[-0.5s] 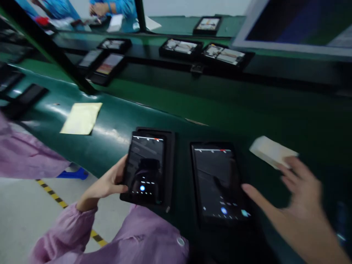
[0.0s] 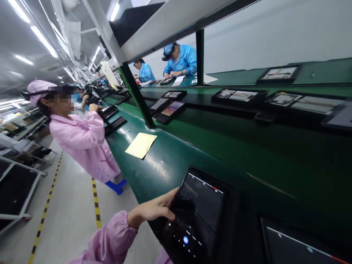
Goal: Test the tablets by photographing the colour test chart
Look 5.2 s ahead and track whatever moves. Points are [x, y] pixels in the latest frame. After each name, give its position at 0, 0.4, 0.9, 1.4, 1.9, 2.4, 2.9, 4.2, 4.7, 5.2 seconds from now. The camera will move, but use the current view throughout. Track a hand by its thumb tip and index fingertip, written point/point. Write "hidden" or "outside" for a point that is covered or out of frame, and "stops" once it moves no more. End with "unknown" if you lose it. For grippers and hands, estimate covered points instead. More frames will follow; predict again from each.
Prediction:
black tablet in a tray: [195, 216] [202, 216] [205, 234] [205, 234] [205, 234] [205, 234] [196, 217] [195, 213] [195, 216] [187, 215]
black tablet in a tray: [305, 248] [305, 248] [305, 248] [305, 248] [305, 248] [305, 248] [305, 248] [305, 248] [305, 248] outside
folded white cloth: outside outside outside outside outside outside [238, 191] [235, 188] outside hidden
left hand: [174, 221]/[190, 186] [174, 204]/[181, 178] outside outside outside [178, 224]/[176, 190] [181, 230]/[176, 192] [178, 238]/[179, 195] [175, 238]/[176, 194] [163, 213]/[163, 186]

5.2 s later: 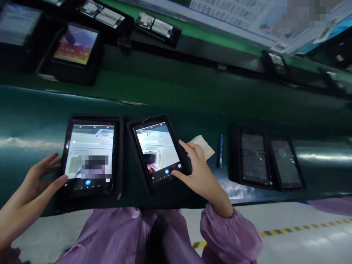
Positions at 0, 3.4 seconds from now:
black tablet in a tray: [90, 156] [190, 78]
black tablet in a tray: [157, 150] [299, 80]
left hand: [64, 175]/[51, 153] [170, 77]/[167, 74]
right hand: [174, 168]/[179, 140] [187, 118]/[199, 105]

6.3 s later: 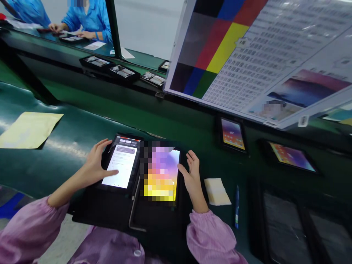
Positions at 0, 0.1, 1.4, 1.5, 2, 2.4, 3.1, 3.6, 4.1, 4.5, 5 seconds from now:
left hand: [115, 163]/[109, 141] [115, 153]/[107, 134] [143, 144]/[144, 131] [142, 144]/[144, 130] [143, 139]/[143, 129] [143, 144]/[144, 131] [143, 145]/[144, 133] [142, 144]/[143, 133] [144, 143]/[143, 132] stops
right hand: [179, 162]/[189, 151] [180, 162]/[188, 151] [180, 165]/[181, 161] [179, 165]/[181, 160] [177, 162]/[178, 158] [177, 163]/[177, 158] [177, 163]/[178, 158] [177, 163]/[178, 158] [178, 164]/[177, 158] [179, 160]/[178, 156] [178, 159]/[177, 155]

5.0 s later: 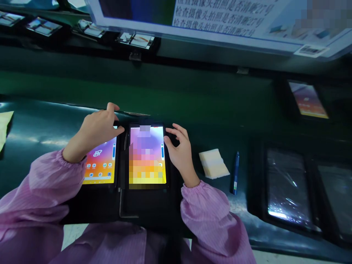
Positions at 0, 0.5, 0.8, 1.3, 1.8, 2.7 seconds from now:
left hand: [121, 124]/[119, 110] [123, 123]/[120, 111] [105, 149]/[107, 141] [96, 178]/[105, 176] [86, 196]/[94, 192] [104, 187]/[107, 171]
right hand: [167, 136]/[165, 131] [166, 136]/[164, 131] [160, 154]/[164, 131] [155, 170]/[165, 130] [155, 164]/[165, 129] [158, 158]/[166, 130]

